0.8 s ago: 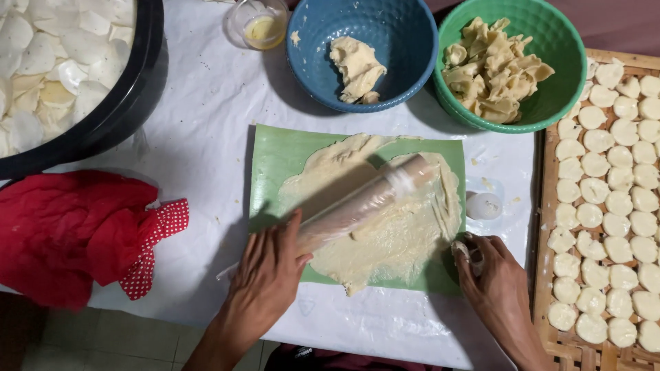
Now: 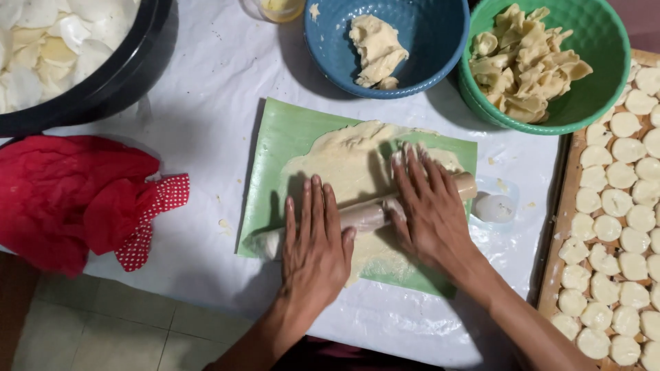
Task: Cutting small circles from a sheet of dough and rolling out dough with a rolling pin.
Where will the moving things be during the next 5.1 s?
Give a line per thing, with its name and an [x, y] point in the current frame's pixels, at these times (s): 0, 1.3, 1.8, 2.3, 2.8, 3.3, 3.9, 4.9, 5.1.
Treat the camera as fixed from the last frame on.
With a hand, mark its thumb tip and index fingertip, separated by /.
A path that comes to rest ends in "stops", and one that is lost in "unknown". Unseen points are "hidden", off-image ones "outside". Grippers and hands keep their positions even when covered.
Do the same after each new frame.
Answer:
plastic-wrapped wooden rolling pin: [363, 216] [294, 193] [286, 193] [348, 177] [354, 152] [354, 166] [346, 192] [352, 230] [354, 242]
green banana leaf mat: [357, 198] [358, 192] [376, 201] [377, 218] stops
flattened sheet of pale dough: [371, 200] [374, 198] [391, 203] [391, 218] stops
left hand: [350, 226]/[328, 188] [260, 259]/[223, 203] [277, 276]/[250, 228] [327, 198]/[327, 160] [337, 135]/[319, 112] [341, 165]/[320, 120] [328, 194]/[309, 152] [334, 251]/[322, 208] [310, 270]/[322, 228]
right hand: [388, 205]/[396, 160] [457, 262]/[464, 250] [482, 258]/[491, 249] [430, 180]/[445, 153] [389, 138]/[404, 114] [382, 166]/[403, 122] [383, 202]/[392, 167] [382, 267]/[394, 221] [402, 310]/[409, 268]

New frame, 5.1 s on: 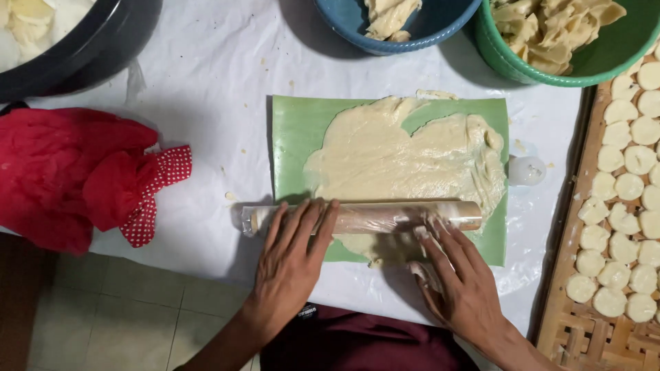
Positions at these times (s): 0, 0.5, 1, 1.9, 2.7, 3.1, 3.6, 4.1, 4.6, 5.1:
plastic-wrapped wooden rolling pin: [363, 217] [355, 225] [375, 265] [367, 234] [365, 202] [364, 196] [368, 227] [372, 223] [381, 267] [387, 185]
left hand: [319, 247]/[330, 203] [319, 249]/[315, 209] [344, 293]/[350, 252] [364, 242]/[336, 196] [353, 172]/[321, 127] [343, 156]/[307, 114] [353, 245]/[315, 201] [350, 249]/[332, 205] [339, 288]/[344, 253] [372, 138]/[324, 90]
right hand: [414, 284]/[420, 242] [412, 272]/[410, 253] [411, 297]/[420, 260] [393, 246]/[416, 197] [391, 173]/[414, 127] [388, 165]/[416, 115] [404, 246]/[427, 199] [411, 255]/[427, 206] [415, 298]/[437, 259] [422, 140]/[453, 93]

